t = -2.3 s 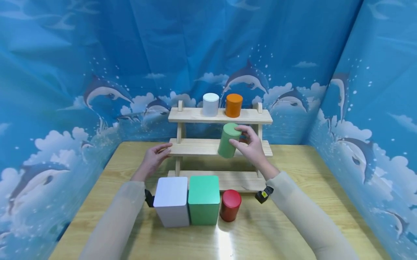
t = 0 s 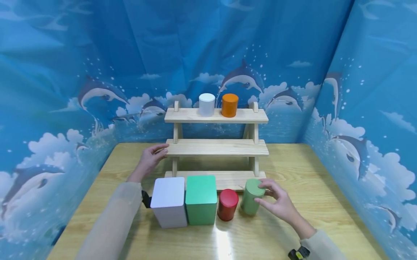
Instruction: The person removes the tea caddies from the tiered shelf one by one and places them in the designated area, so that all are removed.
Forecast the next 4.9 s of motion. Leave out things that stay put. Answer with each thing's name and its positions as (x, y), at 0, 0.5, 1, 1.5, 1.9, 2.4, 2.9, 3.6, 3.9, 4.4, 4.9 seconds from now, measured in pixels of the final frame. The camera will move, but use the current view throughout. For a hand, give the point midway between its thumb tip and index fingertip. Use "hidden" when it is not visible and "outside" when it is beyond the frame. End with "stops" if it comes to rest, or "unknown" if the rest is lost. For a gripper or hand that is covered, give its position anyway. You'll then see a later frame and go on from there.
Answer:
pale green cylindrical tea caddy: (253, 196) (250, 202) stops
right hand: (257, 194) (254, 202) (254, 205) (259, 197) (258, 191) (258, 176) (253, 161) (247, 144) (244, 136) (242, 121) (236, 111)

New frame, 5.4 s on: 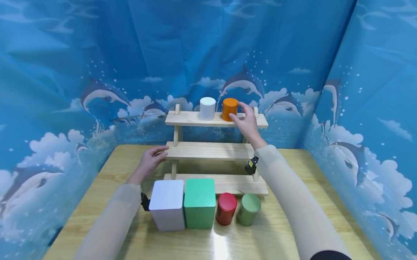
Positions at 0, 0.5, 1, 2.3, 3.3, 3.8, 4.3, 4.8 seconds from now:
orange cylindrical tea caddy: (229, 110) (229, 109) (230, 111) (236, 123) (250, 143) (259, 156) (266, 172) (274, 188)
right hand: (233, 107) (230, 106) (230, 108) (238, 121) (254, 143) (263, 159) (272, 176) (281, 193)

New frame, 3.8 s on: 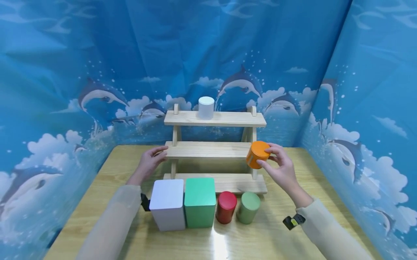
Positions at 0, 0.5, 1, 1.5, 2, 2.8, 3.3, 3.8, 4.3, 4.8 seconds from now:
orange cylindrical tea caddy: (258, 155) (266, 170) (274, 187) (271, 200) (268, 208) (266, 211) stops
right hand: (262, 157) (271, 174) (280, 191) (275, 205) (272, 212) (271, 211) (273, 206) (272, 197) (267, 188) (262, 180)

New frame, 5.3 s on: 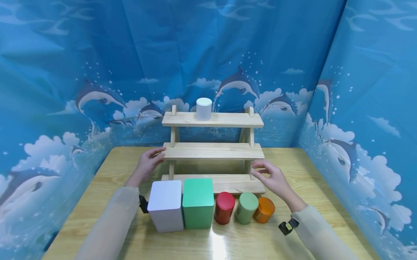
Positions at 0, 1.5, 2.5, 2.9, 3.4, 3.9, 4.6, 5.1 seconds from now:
right hand: (252, 170) (227, 129) (210, 111) (205, 105) (203, 104) (202, 106) (205, 109) (209, 110)

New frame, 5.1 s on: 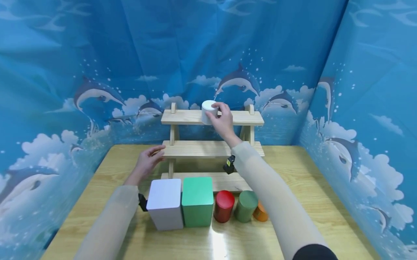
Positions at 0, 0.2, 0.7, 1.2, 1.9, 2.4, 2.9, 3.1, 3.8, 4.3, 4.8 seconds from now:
white cylindrical tea caddy: (209, 113) (212, 112) (220, 113) (228, 118) (236, 130) (244, 137) (254, 146) (258, 150) (274, 167) (283, 177) (287, 189)
right hand: (208, 108) (212, 108) (219, 109) (229, 115) (238, 129) (247, 137) (259, 147) (263, 151) (280, 168) (289, 179) (293, 191)

